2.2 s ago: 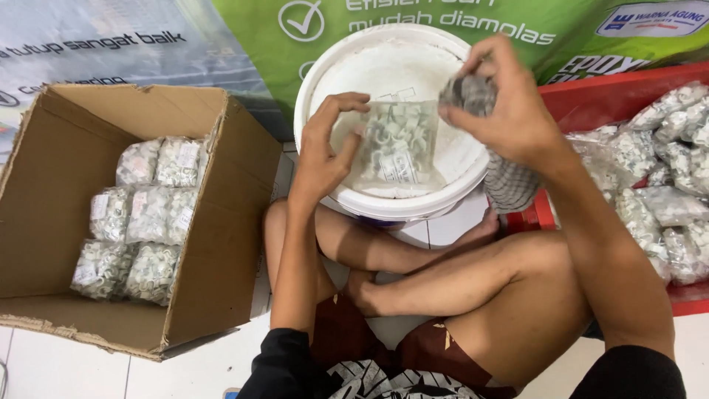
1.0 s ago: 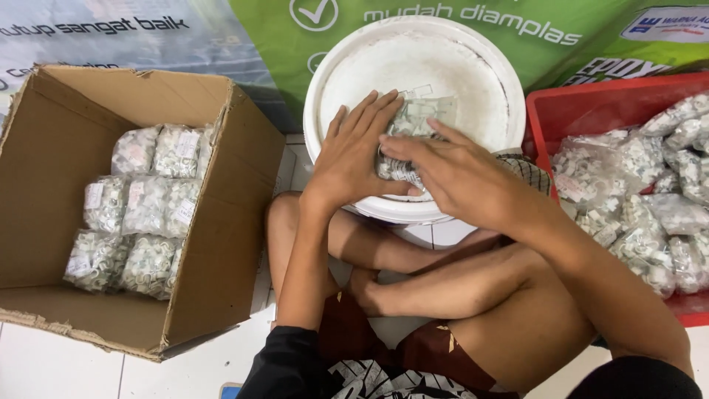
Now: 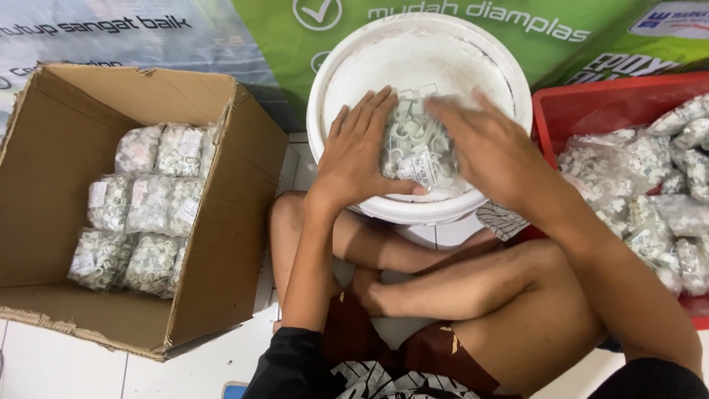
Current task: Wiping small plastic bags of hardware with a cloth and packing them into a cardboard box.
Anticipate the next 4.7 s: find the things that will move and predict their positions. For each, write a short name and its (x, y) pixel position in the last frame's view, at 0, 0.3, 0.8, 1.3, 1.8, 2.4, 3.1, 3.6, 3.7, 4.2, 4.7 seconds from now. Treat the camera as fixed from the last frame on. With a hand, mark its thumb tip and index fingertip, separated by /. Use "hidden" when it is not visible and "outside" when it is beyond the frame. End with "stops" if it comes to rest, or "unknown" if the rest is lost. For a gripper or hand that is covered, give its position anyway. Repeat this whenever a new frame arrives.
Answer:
grey checkered cloth: (501, 215) (506, 216) (501, 215) (503, 221) (505, 218) (504, 220) (494, 206) (496, 217) (502, 215) (494, 214) (487, 206)
left hand: (423, 193)/(396, 95) (426, 193)/(393, 97) (424, 195)/(392, 101) (424, 192)/(378, 85) (424, 194)/(375, 84) (424, 190)/(381, 88) (427, 186)/(395, 98) stops
right hand: (462, 151)/(427, 102) (455, 127)/(426, 96) (440, 140)/(409, 118) (427, 129)/(399, 106) (412, 141)/(383, 118) (417, 128)/(387, 109) (444, 155)/(409, 128) (454, 153)/(410, 120) (443, 173)/(399, 142) (443, 178)/(404, 150) (456, 154)/(425, 117)

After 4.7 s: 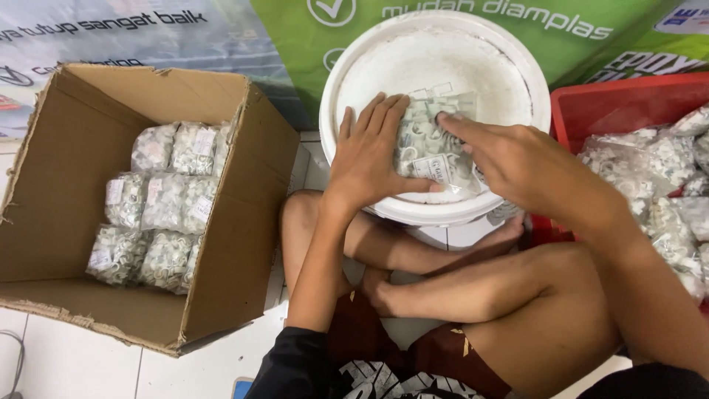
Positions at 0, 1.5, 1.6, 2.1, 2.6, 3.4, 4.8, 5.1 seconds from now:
clear plastic bag of white cable clips: (434, 142) (430, 134) (429, 129) (431, 127) (433, 130) stops
grey checkered cloth: (504, 208) (482, 145) (511, 171) (528, 165) (494, 167) (456, 167) (481, 179) (539, 173)
left hand: (441, 188)/(406, 98) (427, 174)/(404, 94) (429, 175)/(404, 93) (419, 178)/(404, 98) (421, 184)/(409, 98) (433, 178)/(409, 97) (433, 181)/(413, 100) (420, 184)/(413, 99)
right hand: (473, 155)/(441, 117) (454, 136)/(440, 100) (440, 158)/(413, 133) (437, 173)/(394, 141) (470, 173)/(416, 164) (490, 168)/(433, 151) (496, 183)/(471, 174) (452, 175)/(427, 176)

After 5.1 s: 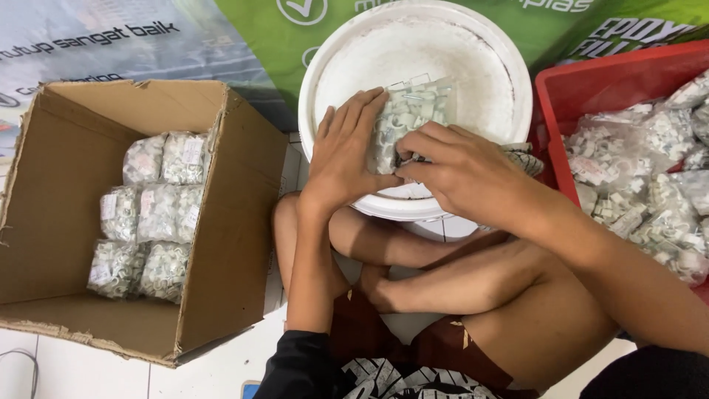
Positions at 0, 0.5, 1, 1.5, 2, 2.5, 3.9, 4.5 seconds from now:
grey checkered cloth: (518, 162) (465, 184) (473, 190) (510, 173) (478, 203) (479, 211) (460, 157) (481, 178)
left hand: (403, 180)/(388, 94) (417, 179)/(388, 98) (416, 179)/(388, 99) (407, 180)/(388, 98) (412, 179)/(387, 99) stops
right hand: (432, 170)/(406, 172) (456, 160)/(452, 177) (439, 165)/(437, 172) (419, 158)/(382, 165) (423, 167)/(392, 163) (452, 135)/(413, 124) (412, 131)/(420, 120) (437, 116)/(427, 108)

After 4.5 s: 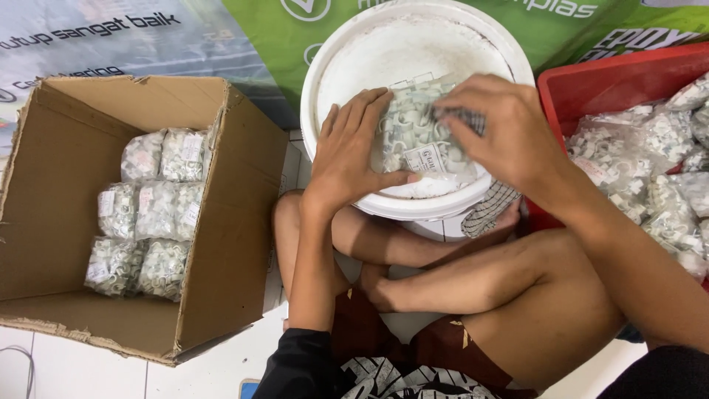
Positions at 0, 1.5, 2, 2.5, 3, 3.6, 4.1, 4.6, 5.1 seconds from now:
clear plastic bag of white cable clips: (421, 133) (421, 142) (423, 139) (422, 132) (411, 151) (423, 135) (415, 144) (421, 144) (426, 143)
grey checkered cloth: (485, 177) (472, 187) (486, 184) (465, 241) (459, 201) (458, 208) (466, 194) (473, 188) (492, 185)
left hand: (420, 176)/(393, 96) (419, 192)/(400, 101) (407, 184)/(404, 103) (401, 182)/(400, 98) (420, 192)/(379, 84) (414, 193)/(383, 82) (428, 197)/(383, 80) (426, 198)/(381, 79) (417, 196)/(403, 97)
right hand: (442, 115)/(432, 107) (437, 177)/(423, 168) (442, 196)/(412, 191) (426, 174)/(403, 181) (395, 121)/(385, 101) (392, 172)/(359, 138) (403, 96)/(398, 74) (423, 92)/(416, 70) (454, 111)/(441, 103)

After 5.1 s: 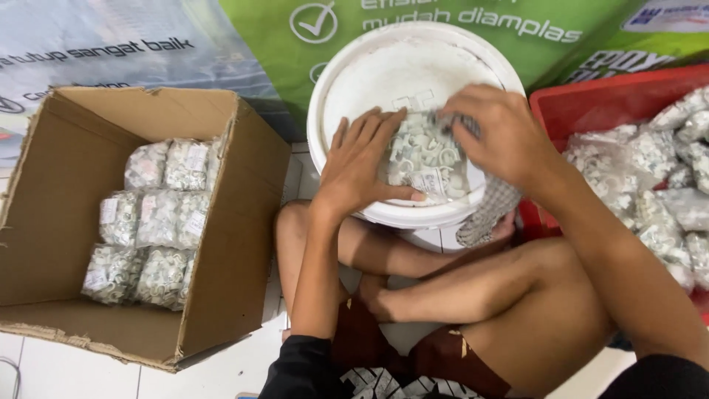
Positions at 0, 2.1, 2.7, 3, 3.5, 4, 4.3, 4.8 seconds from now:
clear plastic bag of white cable clips: (428, 155) (424, 153) (410, 155) (412, 136) (402, 127) (393, 137) (392, 144) (224, 179)
grey checkered cloth: (490, 194) (484, 92) (465, 96) stops
left hand: (419, 204)/(406, 112) (436, 194)/(389, 106) (407, 149)/(377, 143) (394, 145)/(374, 125) (387, 136)/(365, 110) (365, 126)/(367, 125) (357, 128)/(365, 131) (182, 190)/(189, 171)
right hand: (453, 125)/(441, 118) (469, 87)/(459, 66) (435, 134)/(461, 140) (430, 147)/(460, 133) (411, 155)/(453, 122) (405, 141)/(422, 129) (412, 130)/(422, 131) (225, 170)/(237, 161)

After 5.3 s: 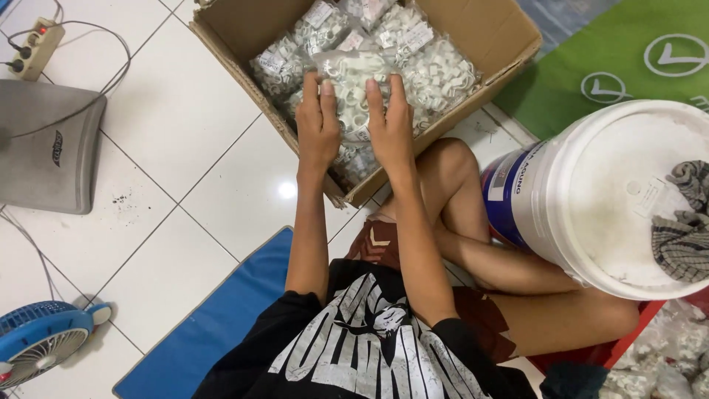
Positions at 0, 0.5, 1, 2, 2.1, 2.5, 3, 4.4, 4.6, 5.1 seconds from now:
clear plastic bag of white cable clips: (353, 98) (342, 97) (348, 116) (334, 127) (330, 122) (341, 131) hidden hidden (330, 134) (330, 134)
left hand: (326, 84)/(335, 88) (318, 74)/(314, 85) (331, 105)/(319, 101) (325, 125)/(328, 121) (324, 125)/(324, 115) (320, 102)/(318, 75) (325, 103)/(326, 90) (348, 142)/(337, 81) (383, 156)/(383, 91) (509, 223)/(566, 175)
right hand: (371, 83)/(374, 98) (348, 71)/(362, 70) (336, 91)/(368, 86) (344, 129)/(342, 117) (341, 116)/(338, 105) (309, 88)/(321, 108) (306, 101)/(322, 122) (356, 116)/(338, 76) (396, 132)/(385, 90) (555, 213)/(571, 180)

